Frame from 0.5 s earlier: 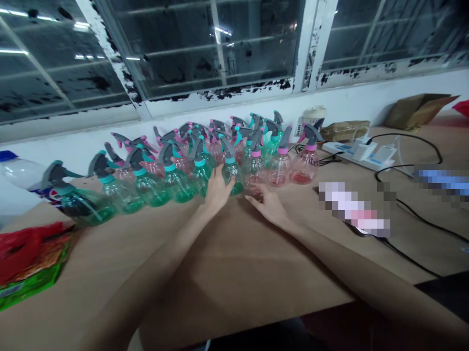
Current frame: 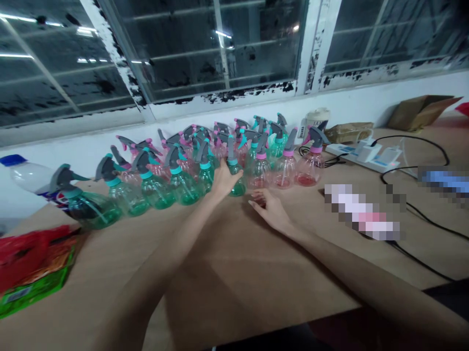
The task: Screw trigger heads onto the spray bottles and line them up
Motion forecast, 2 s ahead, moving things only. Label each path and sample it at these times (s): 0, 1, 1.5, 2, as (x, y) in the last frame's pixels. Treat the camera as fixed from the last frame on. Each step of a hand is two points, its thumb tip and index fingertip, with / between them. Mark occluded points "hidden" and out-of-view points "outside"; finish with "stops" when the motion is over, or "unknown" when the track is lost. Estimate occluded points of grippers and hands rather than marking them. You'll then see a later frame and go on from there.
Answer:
green spray bottle with grey trigger and teal collar: (234, 174) (217, 180) stops
pink spray bottle with grey trigger and pink collar: (259, 171) (259, 171) (256, 201) (229, 227)
left hand: (241, 171)/(228, 159) (228, 224)/(230, 215) (232, 224)/(229, 212) (233, 228)/(231, 202)
right hand: (251, 202)/(252, 195) (251, 164)/(266, 162) (247, 202)/(267, 195) (219, 260)/(233, 227)

